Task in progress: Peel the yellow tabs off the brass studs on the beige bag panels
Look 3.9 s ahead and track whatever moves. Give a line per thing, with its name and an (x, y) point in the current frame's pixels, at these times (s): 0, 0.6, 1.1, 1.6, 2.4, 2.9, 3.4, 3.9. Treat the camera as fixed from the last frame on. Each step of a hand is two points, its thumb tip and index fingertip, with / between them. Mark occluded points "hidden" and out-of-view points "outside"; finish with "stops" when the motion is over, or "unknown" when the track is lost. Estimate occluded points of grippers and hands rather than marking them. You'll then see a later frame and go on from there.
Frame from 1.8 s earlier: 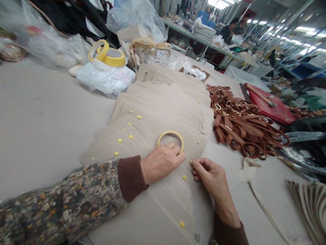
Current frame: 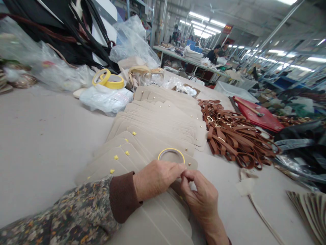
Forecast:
thin yellow tape roll: (171, 158) (173, 163) (166, 156) (164, 156) (166, 155) (167, 155) (165, 152) (163, 150)
small yellow tape tab: hidden (195, 169) (188, 164) (188, 165) (178, 183) stops
left hand: (180, 177)/(183, 174) (182, 176)/(180, 180) (175, 171)/(174, 174) (173, 171)/(172, 174) unknown
right hand: (187, 177)/(181, 177) (193, 167)/(193, 171) (188, 164)/(188, 167) (191, 168)/(189, 169) (187, 176)/(183, 173) (183, 172)/(179, 172) (185, 165)/(183, 166) (184, 171)/(185, 174)

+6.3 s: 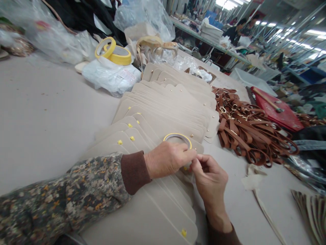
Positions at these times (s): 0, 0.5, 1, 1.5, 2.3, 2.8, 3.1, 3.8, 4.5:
thin yellow tape roll: (177, 142) (169, 140) (170, 141) (170, 140) (175, 140) (175, 142) (171, 139) (166, 136) (163, 137)
left hand: (190, 158)/(186, 161) (178, 156)/(176, 157) (178, 156)/(176, 158) (178, 156)/(176, 158) (185, 155)/(195, 146) (182, 156)/(183, 156) (182, 154)/(179, 156) (175, 151)/(173, 153) (172, 151)/(171, 152)
right hand: (194, 158)/(192, 159) (196, 155)/(196, 156) (191, 154)/(191, 155) (192, 156)/(191, 158) (194, 159)/(193, 153) (192, 159)/(190, 158) (186, 152)/(185, 157) (185, 157)/(185, 159) (185, 157)/(189, 157)

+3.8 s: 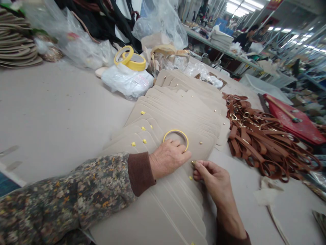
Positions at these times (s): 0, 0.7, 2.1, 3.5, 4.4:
thin yellow tape roll: (176, 141) (173, 141) (183, 148) (178, 142) (178, 141)
small yellow tape tab: (193, 163) (191, 162) (189, 170) stops
left hand: (185, 157)/(182, 158) (182, 156)/(181, 157) (195, 165)/(204, 154) (187, 158)/(185, 159) (187, 156)/(184, 158)
right hand: (195, 163)/(194, 165) (194, 163)/(198, 164) (205, 167)/(202, 161) (199, 151)/(198, 151) (198, 152)/(197, 151)

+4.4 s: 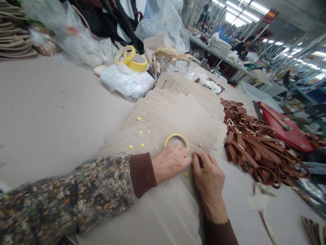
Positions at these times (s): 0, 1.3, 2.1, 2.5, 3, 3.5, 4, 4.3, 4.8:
thin yellow tape roll: (176, 144) (179, 150) (177, 151) (178, 153) (172, 150) (171, 150) (179, 150) (181, 155) (181, 156)
left hand: (186, 161)/(182, 162) (189, 168)/(194, 164) (186, 166)/(184, 168) (187, 169)/(184, 172) (180, 167)/(178, 169) (178, 166)/(178, 168) (185, 168)/(188, 168) (190, 172)/(203, 163) (190, 175)/(189, 174)
right hand: (196, 156)/(195, 155) (200, 168)/(197, 162) (195, 171)/(191, 171) (199, 169)/(198, 173) (189, 176)/(187, 180) (191, 181)/(191, 183) (189, 180)/(185, 182) (196, 179)/(192, 181) (197, 177)/(193, 177)

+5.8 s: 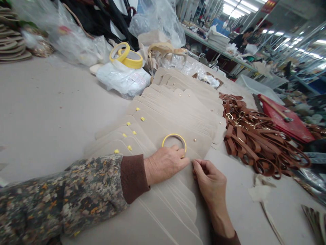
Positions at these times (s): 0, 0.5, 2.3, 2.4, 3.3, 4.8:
thin yellow tape roll: (174, 145) (173, 145) hidden hidden (169, 140) (176, 145)
right hand: (195, 162)/(194, 163) (195, 165)/(194, 165) (192, 160)/(189, 159) (194, 158)/(192, 159) (187, 158)/(187, 160) (194, 166)/(190, 160)

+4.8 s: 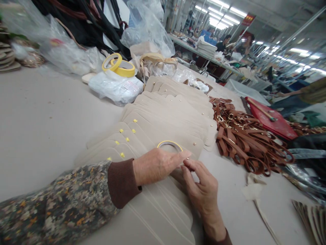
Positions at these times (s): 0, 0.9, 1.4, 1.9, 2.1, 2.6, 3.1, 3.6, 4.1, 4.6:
small yellow tape tab: hidden (190, 158) (188, 159) (187, 159) hidden hidden hidden (180, 173) stops
left hand: (178, 166)/(189, 155) (181, 165)/(180, 171) (174, 162)/(174, 165) (173, 161)/(173, 164) (174, 162)/(173, 164) (177, 160)/(181, 161) (180, 166)/(186, 162) (173, 163)/(177, 169) (176, 158)/(174, 161) (176, 159)/(175, 161)
right hand: (187, 169)/(183, 163) (192, 160)/(190, 167) (188, 160)/(187, 161) (189, 163)/(190, 164) (188, 161)/(187, 161) (183, 170)/(182, 175) (187, 167)/(182, 167) (187, 165)/(183, 169) (193, 163)/(191, 167) (188, 162)/(188, 163)

